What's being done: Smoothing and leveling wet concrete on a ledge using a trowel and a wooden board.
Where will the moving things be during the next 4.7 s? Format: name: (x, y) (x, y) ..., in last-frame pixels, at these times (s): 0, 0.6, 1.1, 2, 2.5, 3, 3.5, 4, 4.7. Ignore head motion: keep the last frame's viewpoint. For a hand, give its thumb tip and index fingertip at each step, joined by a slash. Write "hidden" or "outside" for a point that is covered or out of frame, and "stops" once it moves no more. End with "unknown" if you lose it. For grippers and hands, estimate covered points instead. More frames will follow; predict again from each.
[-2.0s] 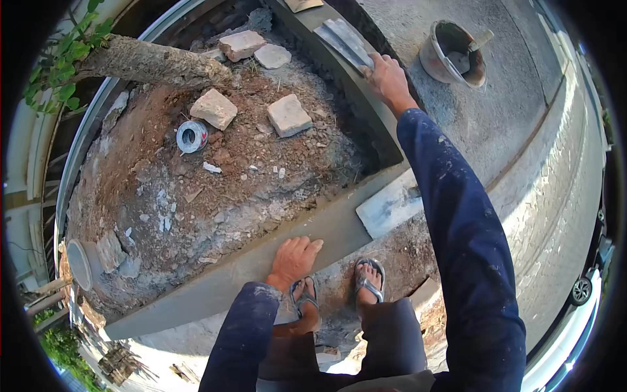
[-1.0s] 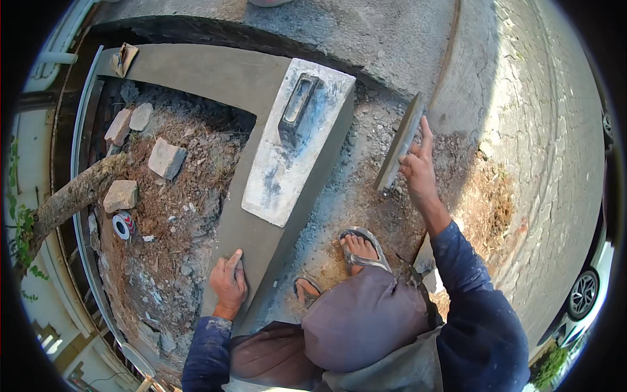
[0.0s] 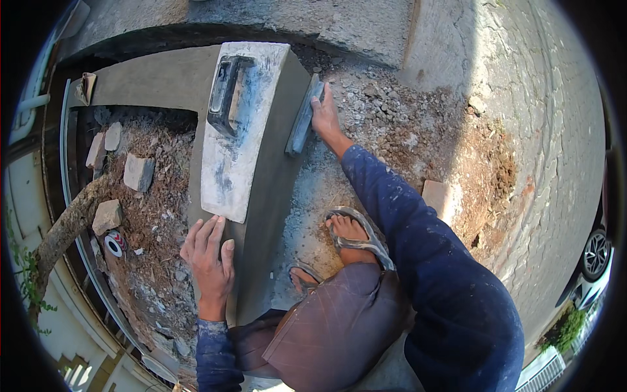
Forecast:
grey wooden hand float: (305, 115) (299, 174) (309, 146) (308, 120) (293, 127) (292, 160) (304, 137) (295, 112) (303, 141)
right hand: (313, 97)/(329, 81) (301, 149)/(312, 129) (310, 128)/(319, 112) (313, 103)/(329, 85) (301, 110)/(315, 95) (298, 138)/(310, 119) (311, 123)/(328, 104) (303, 99)/(322, 77) (310, 130)/(324, 109)

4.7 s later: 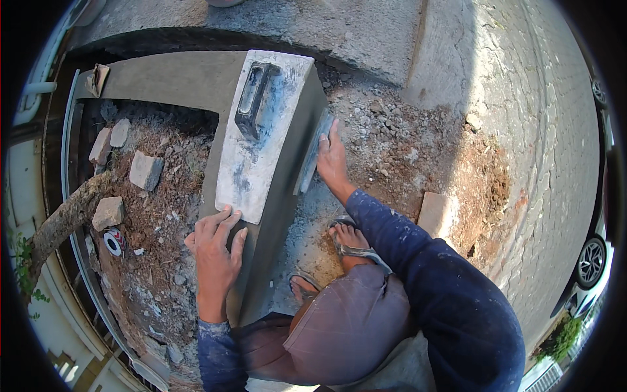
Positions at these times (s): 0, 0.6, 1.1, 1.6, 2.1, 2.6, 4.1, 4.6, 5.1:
grey wooden hand float: (312, 151) (306, 112) (302, 153) (305, 187) (315, 154) (318, 125) (321, 167) (331, 131) (317, 133)
left hand: (241, 232)/(236, 212) (241, 234)/(236, 215) (242, 230)/(236, 212) (245, 230)/(237, 202) (246, 230)/(235, 199) (244, 232)/(234, 202) (243, 231)/(232, 201) (246, 232)/(236, 201) (249, 231)/(239, 200)
right hand: (319, 140)/(333, 121) (315, 97)/(335, 71) (306, 139)/(323, 112) (312, 162)/(324, 137) (324, 138)/(338, 120) (328, 112)/(343, 96) (324, 151)/(333, 134) (335, 116)/(343, 102) (325, 116)/(336, 99)

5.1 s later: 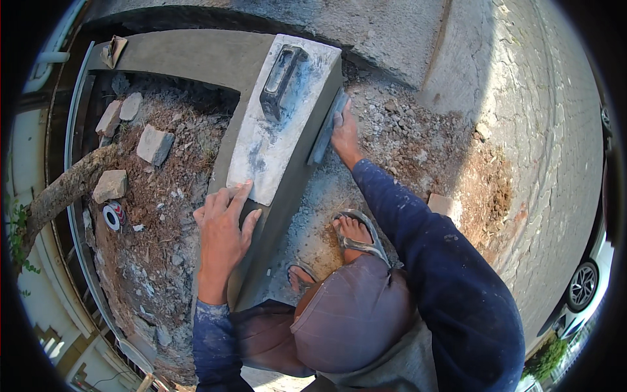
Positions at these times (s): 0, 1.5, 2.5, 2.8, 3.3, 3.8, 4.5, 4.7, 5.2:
grey wooden hand float: (327, 127) (330, 162) (314, 126) (327, 119) (320, 111) (322, 123) (323, 110) (321, 150) (307, 193)
white trowel with black handle: (279, 113) (277, 115) (270, 118) (271, 117) (274, 114) (276, 115) (268, 120) (280, 115) (267, 129)
left hand: (255, 215)/(249, 183) (251, 210)/(245, 181) (250, 219)/(242, 189) (248, 217)/(241, 187) (251, 213)/(244, 184) (251, 214)/(244, 185) (248, 212)/(241, 182) (253, 210)/(246, 181) (255, 200)/(251, 174)
right hand: (337, 111)/(349, 96) (336, 150)/(346, 130) (324, 112)/(340, 95) (335, 111)/(351, 92) (330, 102)/(348, 80) (331, 109)/(346, 90) (335, 99)/(352, 79) (327, 135)/(340, 116) (313, 174)/(335, 150)

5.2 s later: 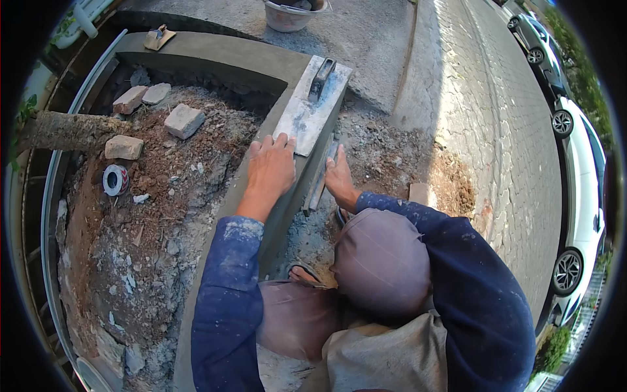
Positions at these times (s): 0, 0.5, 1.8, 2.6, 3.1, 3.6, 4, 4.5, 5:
grey wooden hand float: (320, 176) (334, 135) (336, 130) (346, 116) (341, 109) (333, 108) (329, 93) (322, 89) (320, 70)
white trowel with black handle: (313, 102) (313, 101) (303, 99) (303, 110) stops
left hand: (291, 160)/(289, 140) (302, 162)/(291, 143) (307, 101)/(282, 110) (311, 110)/(280, 119) (313, 114)/(281, 122) (316, 113)/(282, 121) (315, 110)/(284, 120) (312, 113)/(280, 121) (309, 112)/(282, 122)
right hand: (329, 155)/(343, 142) (346, 126)/(361, 114) (333, 134)/(341, 120) (339, 104)/(332, 106) (332, 98)/(326, 102) (325, 97)/(319, 100) (323, 82)/(316, 87) (319, 79)/(313, 84) (316, 58)/(305, 60)

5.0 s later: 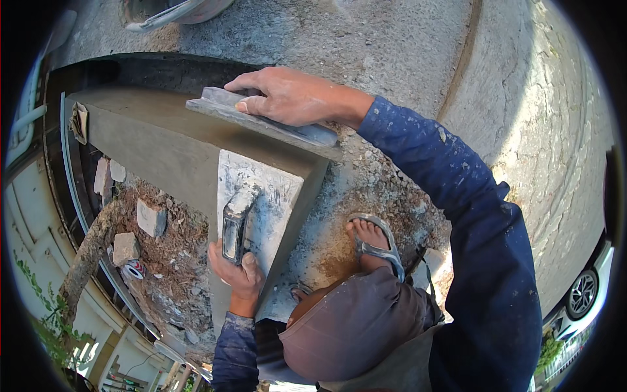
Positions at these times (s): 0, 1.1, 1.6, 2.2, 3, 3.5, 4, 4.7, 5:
grey wooden hand float: (263, 122) outside outside (354, 157) (353, 188) (305, 198) (304, 202) (309, 198) (314, 198)
left hand: (245, 255)/(228, 239) (276, 244)/(250, 230) (277, 236)/(252, 225) (266, 230)/(243, 222) (249, 241)/(229, 231) (240, 247)/(228, 240) (238, 247)/(223, 228) (243, 248)/(229, 240) (245, 247)/(229, 236)
right hand: (240, 113)/(235, 98) outside outside (368, 142)/(365, 74) (357, 191)/(357, 138) (308, 208)/(326, 169) (307, 211)/(321, 170) (314, 203)/(326, 167) (315, 206)/(325, 171)

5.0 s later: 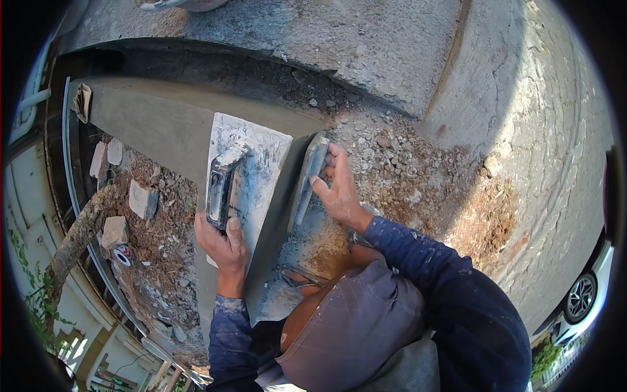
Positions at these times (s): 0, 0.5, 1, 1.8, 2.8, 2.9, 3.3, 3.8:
grey wooden hand float: (309, 180) (295, 204) (309, 213) outside outside (309, 35) (428, 129) (308, 172)
left hand: (236, 217)/(222, 211) (235, 217)/(222, 212) (238, 216)/(223, 211) (256, 214)/(232, 204) (263, 216)/(239, 204) (255, 216)/(232, 204) (243, 213)/(224, 204) (234, 212)/(223, 208)
right hand: (310, 187)/(321, 154) (302, 203)/(313, 166) (310, 214)/(318, 176) outside outside (337, 6)/outside (455, 140)/(444, 106) (314, 191)/(320, 149)

